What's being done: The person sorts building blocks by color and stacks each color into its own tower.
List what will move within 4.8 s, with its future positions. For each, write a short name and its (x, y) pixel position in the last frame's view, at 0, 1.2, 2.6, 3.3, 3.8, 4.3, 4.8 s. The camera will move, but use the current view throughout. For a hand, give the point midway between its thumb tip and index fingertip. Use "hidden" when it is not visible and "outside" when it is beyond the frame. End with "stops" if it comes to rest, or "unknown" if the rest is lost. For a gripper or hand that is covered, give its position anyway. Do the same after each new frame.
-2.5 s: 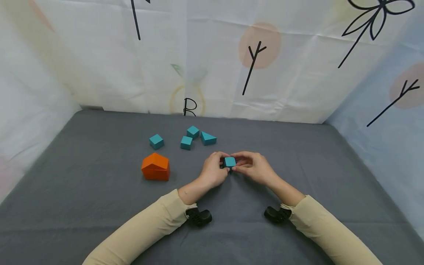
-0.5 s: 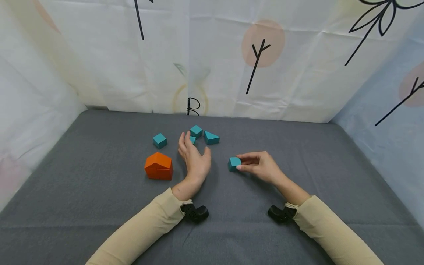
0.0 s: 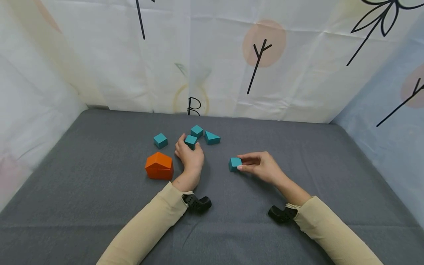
teal cube block: (191, 141) (198, 144) (225, 163) stops
left hand: (190, 138) (199, 141) (226, 162) (228, 162) (230, 159) (215, 143) (200, 135)

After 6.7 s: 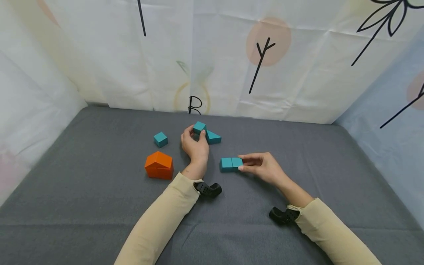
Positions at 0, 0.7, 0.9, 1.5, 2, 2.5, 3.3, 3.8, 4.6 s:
teal cube block: (199, 128) (217, 133) (226, 138) (236, 154) (238, 157) stops
left hand: (198, 127) (215, 133) (224, 138) (234, 152) (237, 156) (236, 157) (236, 158) (228, 145) (196, 128)

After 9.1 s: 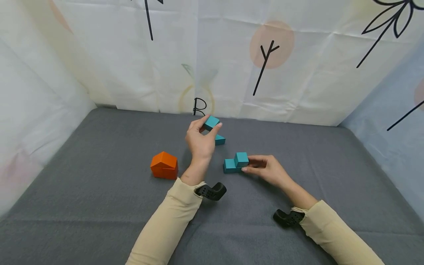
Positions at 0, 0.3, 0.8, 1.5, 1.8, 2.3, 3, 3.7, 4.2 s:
teal cube block: (211, 124) (216, 122) (225, 131) (227, 148) (228, 154) (230, 157) stops
left hand: (214, 119) (218, 118) (228, 128) (232, 147) (233, 152) (234, 157) (236, 159) (234, 145) (222, 134)

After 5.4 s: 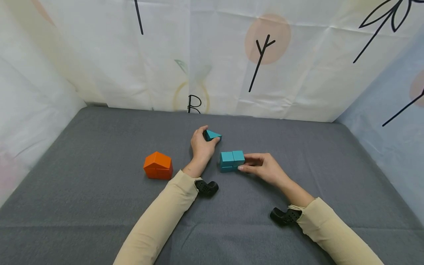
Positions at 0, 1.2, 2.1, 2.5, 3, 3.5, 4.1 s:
teal triangular block: (212, 135) (216, 138) (224, 137) (228, 141) (233, 148) (233, 151) (233, 152)
left hand: (212, 131) (220, 132) (229, 135) (231, 138) (238, 146) (239, 149) (239, 152)

